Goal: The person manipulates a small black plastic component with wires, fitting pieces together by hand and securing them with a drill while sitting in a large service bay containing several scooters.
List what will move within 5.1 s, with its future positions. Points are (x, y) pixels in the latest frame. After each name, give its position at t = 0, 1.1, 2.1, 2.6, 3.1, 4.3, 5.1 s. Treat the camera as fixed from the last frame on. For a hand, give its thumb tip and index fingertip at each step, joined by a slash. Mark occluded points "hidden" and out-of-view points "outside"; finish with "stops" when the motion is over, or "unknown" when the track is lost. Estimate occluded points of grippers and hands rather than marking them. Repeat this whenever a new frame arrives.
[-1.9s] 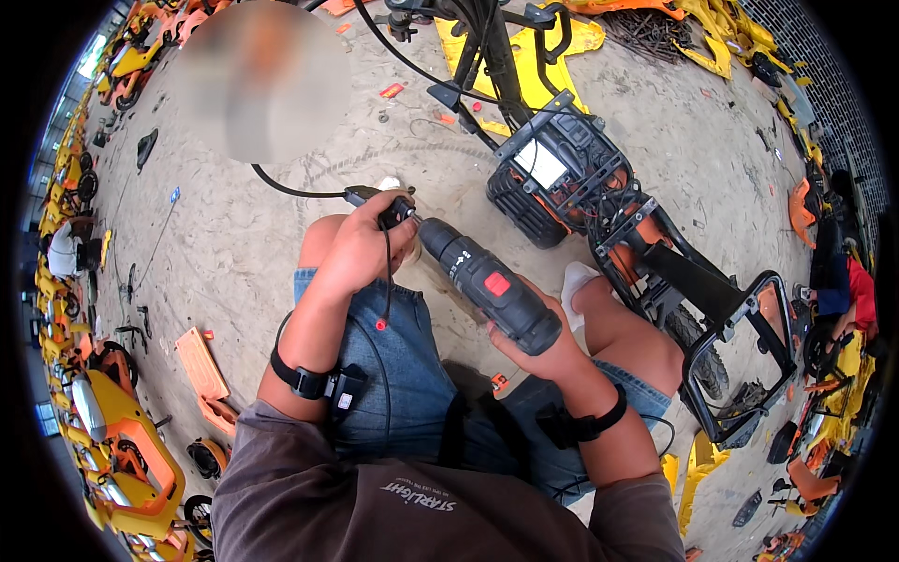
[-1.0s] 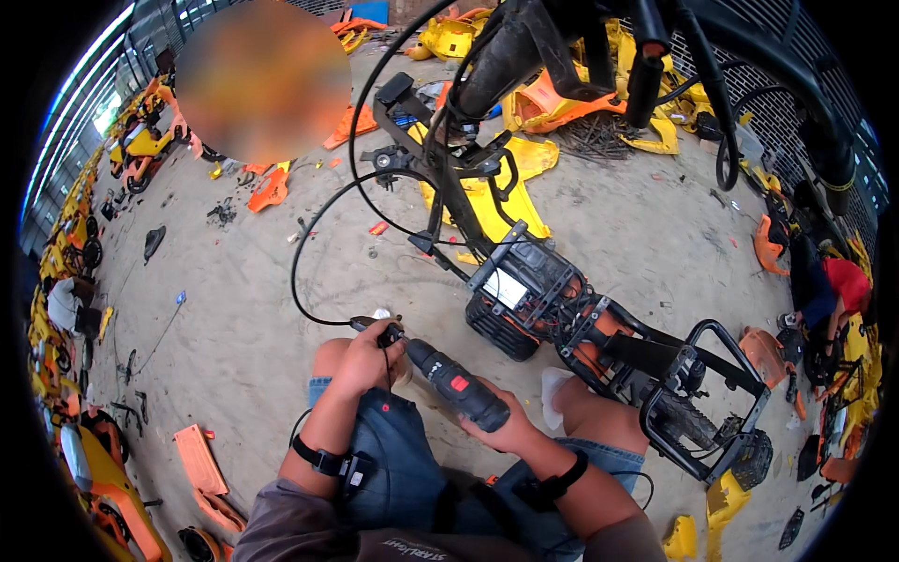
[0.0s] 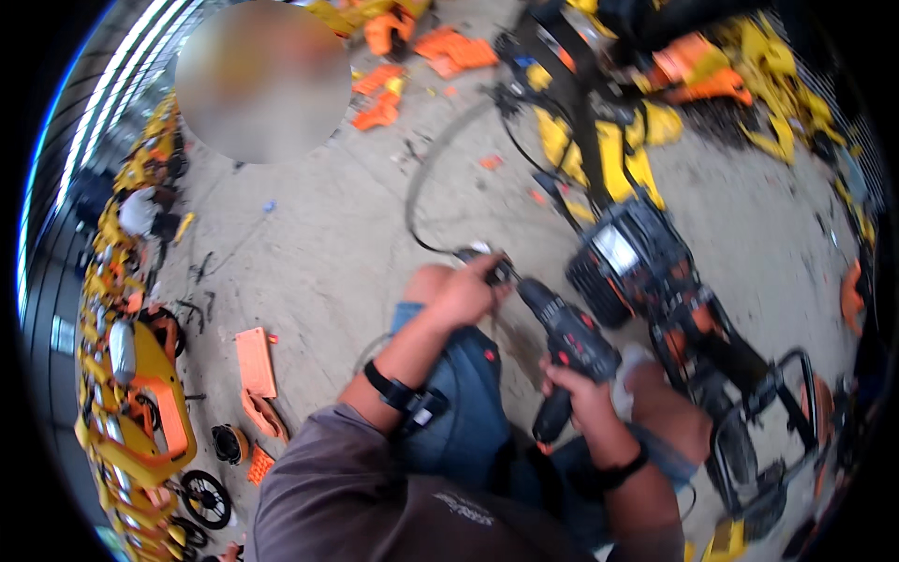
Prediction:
black and red cordless drill: (569, 339) (561, 343) (535, 354) (524, 368) (544, 356) (640, 312) (601, 318)
black brake lever with cable: (489, 266) (486, 268) (483, 271) (481, 277) (481, 276) (510, 269) (530, 294)
left hand: (509, 286)/(504, 265) (507, 291)/(510, 268) (497, 288)/(497, 267) (489, 298)/(495, 283) (497, 295)/(501, 276) (480, 237)/(516, 250) (516, 266)/(532, 282)
right hand: (550, 369)/(548, 355) (542, 371)/(541, 365) (532, 383)/(543, 341) (555, 378)/(539, 346) (578, 367)/(564, 339) (632, 327)/(618, 325) (595, 342)/(573, 328)

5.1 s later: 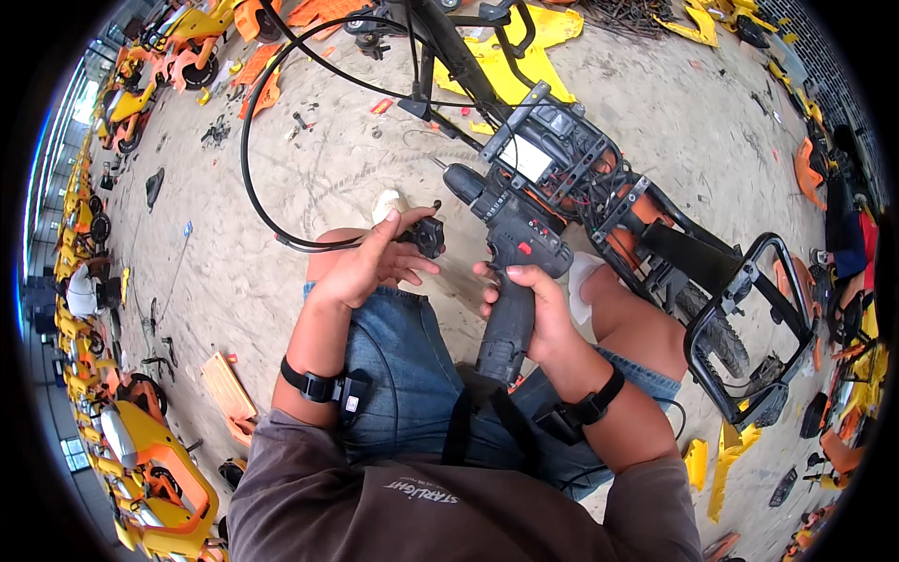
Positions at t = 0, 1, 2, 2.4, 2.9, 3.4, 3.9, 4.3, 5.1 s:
black and red cordless drill: (515, 239) (487, 254) (459, 267) (482, 263) (453, 275) (447, 280) (488, 260) (485, 261) (464, 265)
black brake lever with cable: (424, 235) (382, 185) (417, 195) (410, 194) (419, 195) (415, 209) (400, 203) stops
left hand: (394, 210)/(428, 220) (354, 187)/(380, 169) (402, 190)/(413, 186) (392, 192)/(403, 182) (400, 192)/(412, 186) (426, 209)/(421, 189) (441, 224)/(417, 177) (440, 217)/(414, 182) (409, 194)/(415, 186)
right hand: (513, 269)/(488, 258) (480, 292)/(468, 274) (459, 312)/(474, 275) (467, 314)/(465, 268) (443, 335)/(466, 269) (441, 332)/(470, 261) (478, 300)/(462, 260) (476, 286)/(458, 260) (450, 314)/(448, 293)

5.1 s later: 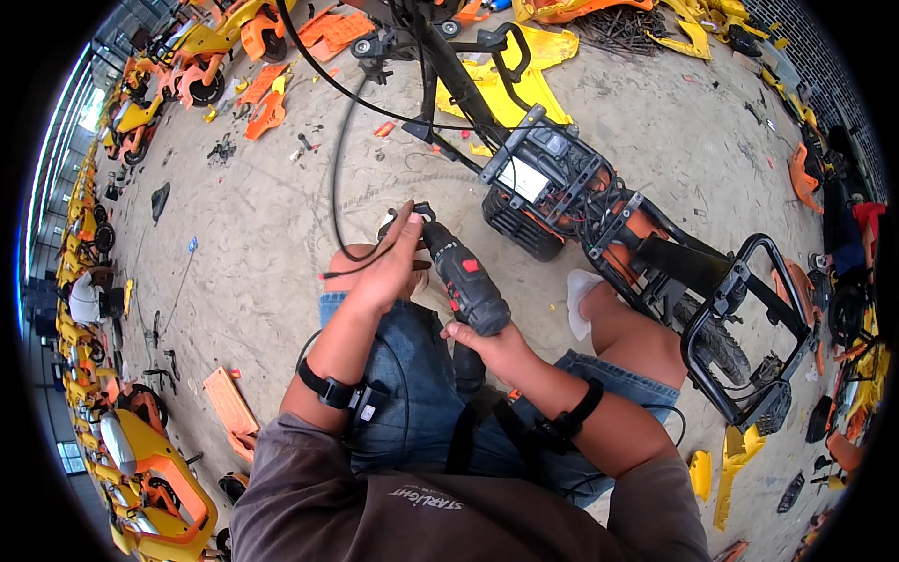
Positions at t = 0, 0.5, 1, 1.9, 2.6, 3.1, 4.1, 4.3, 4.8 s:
black and red cordless drill: (465, 281) (527, 257) (508, 264) (497, 265) (481, 280) (471, 287) (469, 290) (474, 290) (465, 302)
black brake lever with cable: (400, 222) (398, 222) (411, 230) (395, 232) (385, 232) (387, 238) (390, 240) stops
left hand: (413, 213)/(419, 206) (380, 205)/(400, 201) (405, 215)/(409, 214) (385, 210)/(403, 218) (378, 214)/(399, 214) (386, 220)/(406, 224) (389, 222)/(406, 234) stops
right hand: (452, 328)/(450, 308) (527, 296)/(498, 259) (506, 306)/(481, 270) (492, 302)/(470, 273) (469, 320)/(457, 288) (467, 332)/(463, 294) (462, 335)/(459, 312) (464, 340)/(459, 317) (469, 347)/(459, 311)

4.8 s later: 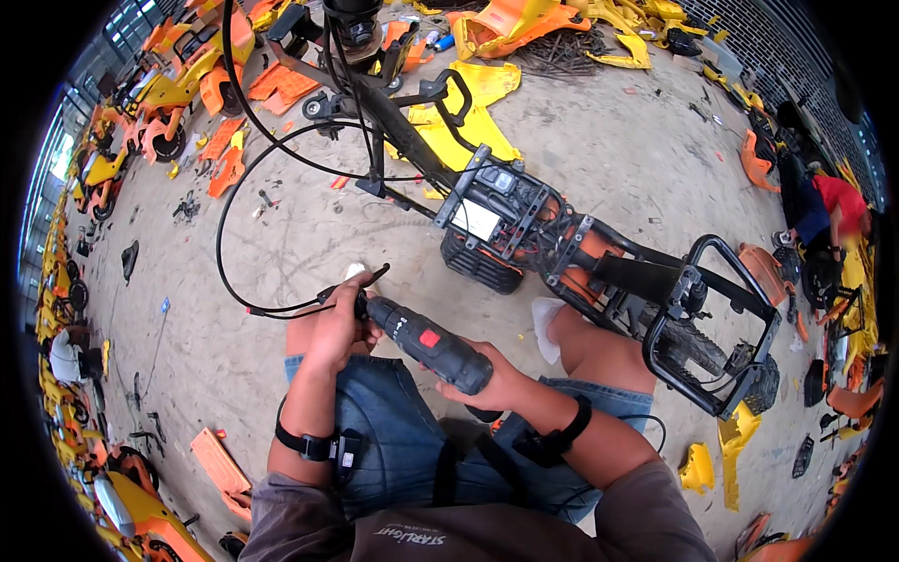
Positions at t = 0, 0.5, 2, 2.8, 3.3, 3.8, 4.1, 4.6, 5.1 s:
black and red cordless drill: (430, 346) (429, 346) (439, 340) (431, 348) (416, 375) (426, 375) (434, 385) (486, 308) (435, 344)
black brake lever with cable: (357, 296) (354, 296) (345, 287) (347, 284) (352, 286) (351, 288) (337, 285) (348, 289) (341, 286)
left hand: (352, 282)/(372, 286) (348, 275)/(369, 293) (367, 272)/(377, 287) (370, 275)/(379, 285) (376, 288)/(378, 294) (380, 288)/(382, 298) (360, 273)/(367, 282) (348, 269)/(359, 275) (331, 270)/(344, 271)
right hand: (440, 387)/(426, 355) (433, 390)/(426, 336) (443, 384)/(431, 368) (440, 395)/(432, 346) (451, 389)/(424, 348) (468, 375)/(435, 350) (474, 379)/(443, 351) (484, 338)/(471, 318) (439, 384)/(426, 355)

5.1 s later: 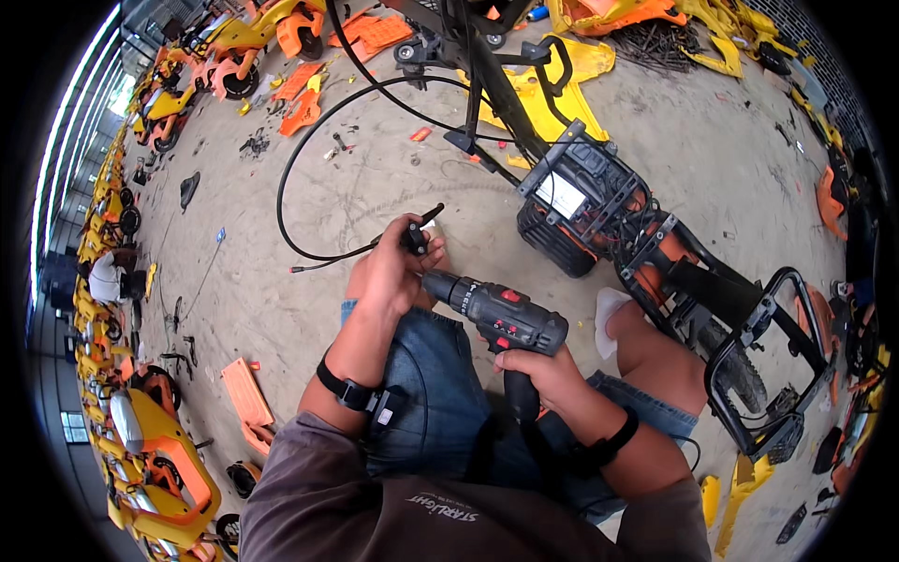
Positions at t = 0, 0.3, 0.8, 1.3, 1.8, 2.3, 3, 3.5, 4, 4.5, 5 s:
black and red cordless drill: (503, 316) (508, 306) (485, 325) (476, 334) (472, 335) (471, 342) (473, 345) (461, 351) (471, 348) (485, 347) (493, 340)
left hand: (405, 219)/(419, 223) (408, 218)/(424, 223) (421, 225)/(434, 231) (428, 230)/(439, 233) (425, 231)/(434, 236) (439, 230)/(444, 240) (447, 232)/(450, 240) (453, 241)/(457, 246) (455, 240)/(454, 243) (464, 236)/(463, 245) (463, 233)/(465, 241)
right hand: (499, 359)/(491, 326) (500, 350)/(500, 321) (502, 357)/(502, 307) (499, 358)/(496, 309) (487, 371)/(490, 310) (486, 380)/(489, 309) (486, 381)/(488, 313) (502, 370)/(472, 324) (508, 354)/(480, 325) (524, 350)/(495, 324) (536, 349)/(506, 328)

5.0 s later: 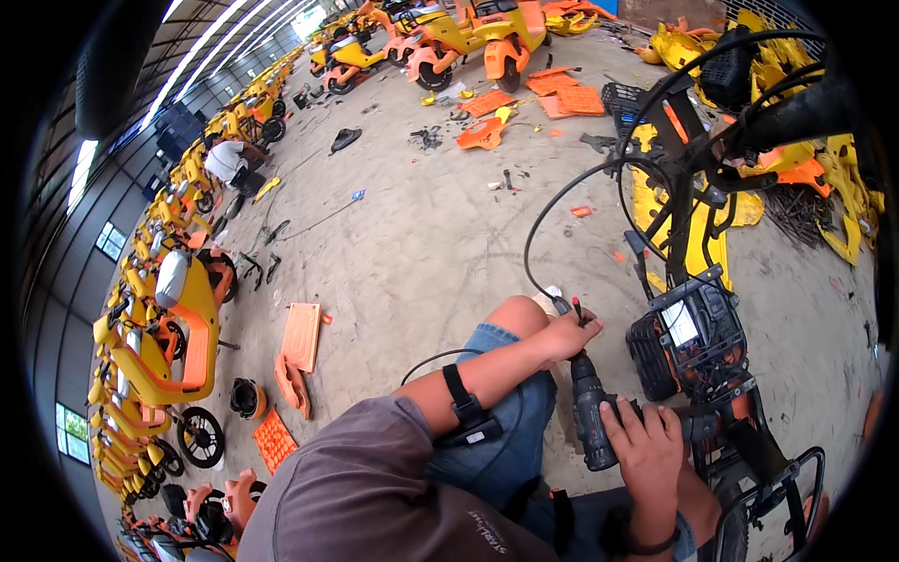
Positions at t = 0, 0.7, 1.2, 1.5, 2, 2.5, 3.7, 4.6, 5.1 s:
black and red cordless drill: (594, 413) (672, 376) (668, 379) (638, 357) (649, 390) (647, 378) (613, 397) (602, 397) (606, 395)
left hand: (603, 319)/(597, 326) (595, 319)/(593, 317) (591, 320)/(589, 316) (593, 318)/(590, 314) (587, 303)/(586, 303) (571, 289)/(573, 290) (578, 290)/(579, 294) (584, 293)/(584, 299) (590, 301)/(588, 305)
right hand: (621, 435)/(610, 408) (662, 409)/(682, 389) (659, 394)/(665, 381) (622, 389)/(638, 358) (632, 407)/(636, 401) (634, 401)/(646, 382) (589, 440)/(600, 397) (580, 438)/(591, 397) (583, 435)/(595, 396)

